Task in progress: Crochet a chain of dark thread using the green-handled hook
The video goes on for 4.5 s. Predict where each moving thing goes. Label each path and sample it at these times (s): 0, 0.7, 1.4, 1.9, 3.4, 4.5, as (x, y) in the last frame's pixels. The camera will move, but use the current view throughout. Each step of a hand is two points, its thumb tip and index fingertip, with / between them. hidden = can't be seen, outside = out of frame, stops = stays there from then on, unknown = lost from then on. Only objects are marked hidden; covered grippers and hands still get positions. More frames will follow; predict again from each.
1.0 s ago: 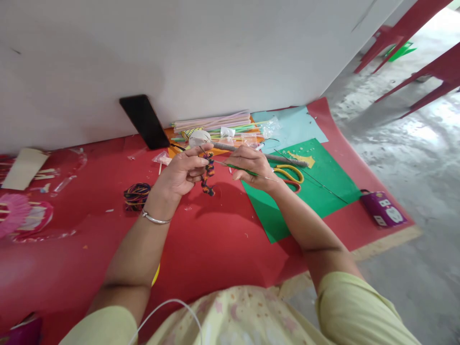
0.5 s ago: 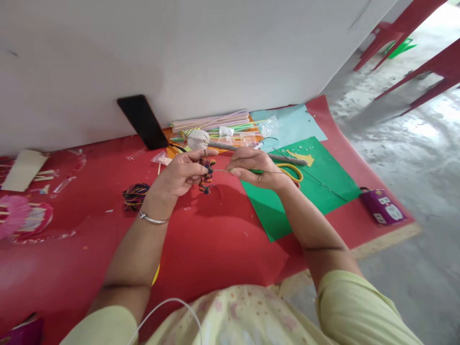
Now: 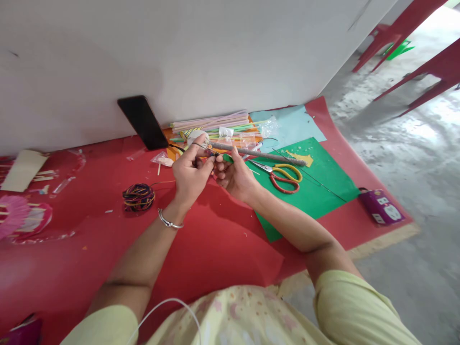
dark multicolored crocheted chain: (215, 164) (215, 164) (212, 172) (208, 172) (213, 167) (215, 164)
left hand: (216, 159)/(208, 137) (216, 160)/(208, 136) (211, 163)/(213, 147) (207, 164)/(212, 149) (211, 161)/(208, 150) (216, 162)/(213, 150)
right hand: (231, 139)/(220, 161) (229, 140)/(217, 163) (237, 151)/(219, 166) (236, 161)/(217, 164) (235, 137)/(221, 159) (243, 142)/(220, 160)

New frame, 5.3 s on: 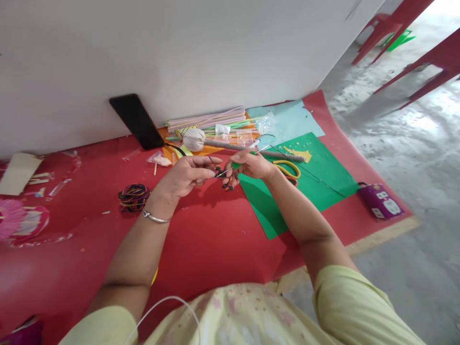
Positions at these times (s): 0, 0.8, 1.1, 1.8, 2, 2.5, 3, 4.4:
green-handled crochet hook: (236, 166) (238, 172) (230, 177) (237, 179) (236, 170) (236, 164) (237, 171) (225, 157)
dark multicolored crocheted chain: (222, 176) (212, 156) (212, 155) (207, 161) (209, 168) (212, 162) (211, 159) (210, 168)
left hand: (215, 176)/(220, 163) (208, 160)/(207, 149) (205, 159)/(204, 149) (199, 164)/(203, 154) (200, 161)/(203, 147) (207, 158)/(198, 135) (208, 160)/(192, 128) (214, 157)/(204, 133)
right hand: (229, 159)/(232, 174) (219, 163)/(215, 168) (216, 172)/(210, 164) (220, 172)/(208, 169) (220, 162)/(211, 174) (223, 156)/(213, 165) (219, 161)/(214, 171) (226, 142)/(215, 157)

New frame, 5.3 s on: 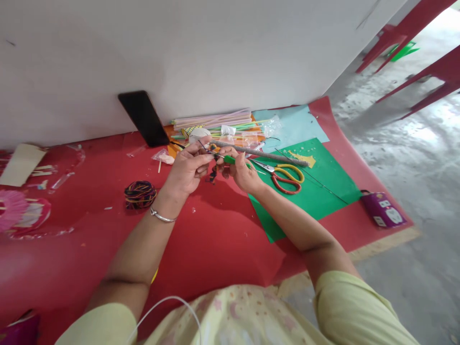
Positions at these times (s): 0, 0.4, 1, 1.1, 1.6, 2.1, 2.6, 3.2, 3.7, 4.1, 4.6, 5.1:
green-handled crochet hook: (231, 160) (232, 159) (232, 159) (232, 159) (233, 158) (235, 157) (236, 157) (236, 158) (236, 157) (229, 149) (218, 144) (221, 145)
dark multicolored crocheted chain: (215, 167) (214, 169) (212, 168) (213, 168) (213, 165) (214, 163) (215, 163) (214, 162) (215, 167) (213, 161) (197, 159) (196, 161)
left hand: (214, 160)/(213, 142) (218, 159)/(214, 137) (217, 158)/(213, 137) (216, 157)/(212, 135) (214, 153)/(203, 125) (213, 152)/(203, 126) (213, 153)/(205, 129) (215, 152)/(204, 133) (219, 152)/(211, 141) (207, 147)/(200, 131) (193, 143)/(189, 123) (192, 142)/(192, 130)
right hand: (238, 152)/(216, 158) (241, 136)/(223, 161) (238, 137)/(223, 162) (236, 138)/(223, 163) (231, 142)/(226, 157) (232, 143)/(229, 156) (233, 143)/(230, 157) (232, 144)/(229, 157) (233, 144)/(229, 161) (227, 137)/(223, 151) (214, 133)/(208, 148) (220, 138)/(208, 149)

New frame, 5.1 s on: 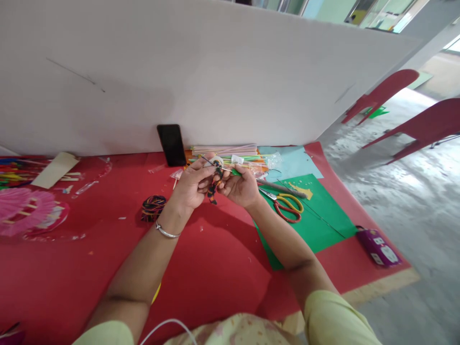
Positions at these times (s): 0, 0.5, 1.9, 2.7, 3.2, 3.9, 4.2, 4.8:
left hand: (219, 168)/(216, 159) (218, 169)/(215, 158) (219, 165)/(208, 150) (218, 164)/(210, 154) (220, 170)/(213, 149) (218, 169)/(207, 148) (218, 169)/(207, 148) (217, 171)/(212, 156)
right hand: (234, 166)/(227, 174) (231, 161)/(227, 173) (232, 161)/(227, 169) (232, 157)/(225, 173) (239, 165)/(222, 176) (232, 167)/(219, 178) stops

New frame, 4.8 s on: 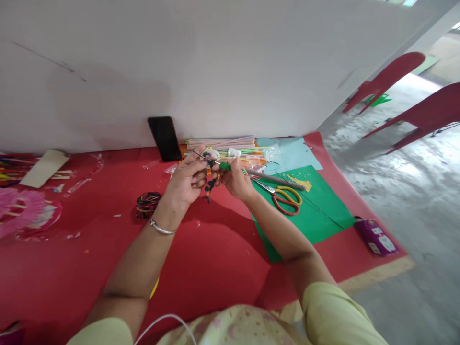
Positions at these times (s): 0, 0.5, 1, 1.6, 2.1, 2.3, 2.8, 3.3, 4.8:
green-handled crochet hook: (226, 167) (228, 167) (227, 166) (228, 165) (228, 165) (228, 166) (229, 164) (226, 166) (239, 173)
left hand: (211, 164)/(206, 149) (213, 163)/(207, 144) (215, 162)/(204, 144) (215, 162)/(201, 139) (213, 164)/(205, 145) (214, 165)/(204, 142) (217, 166)/(203, 139) (216, 166)/(197, 137) (209, 177)/(213, 155)

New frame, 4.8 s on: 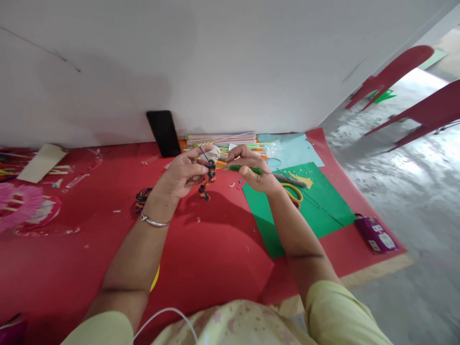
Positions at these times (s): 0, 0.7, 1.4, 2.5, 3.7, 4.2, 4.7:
green-handled crochet hook: (240, 169) (241, 169) (233, 165) hidden (233, 167) (232, 160) (231, 163)
dark multicolored crocheted chain: (208, 180) (214, 177) (214, 174) (210, 182) (214, 176) (217, 164) (219, 165)
left hand: (209, 173)/(213, 151) (213, 174)/(218, 152) (211, 169)/(216, 151) (214, 169)/(216, 153) (221, 171)/(219, 149) (217, 161)/(211, 148) (218, 161)/(212, 150)
right hand: (242, 166)/(224, 175) (238, 161)/(226, 171) (242, 149)/(221, 162) unknown

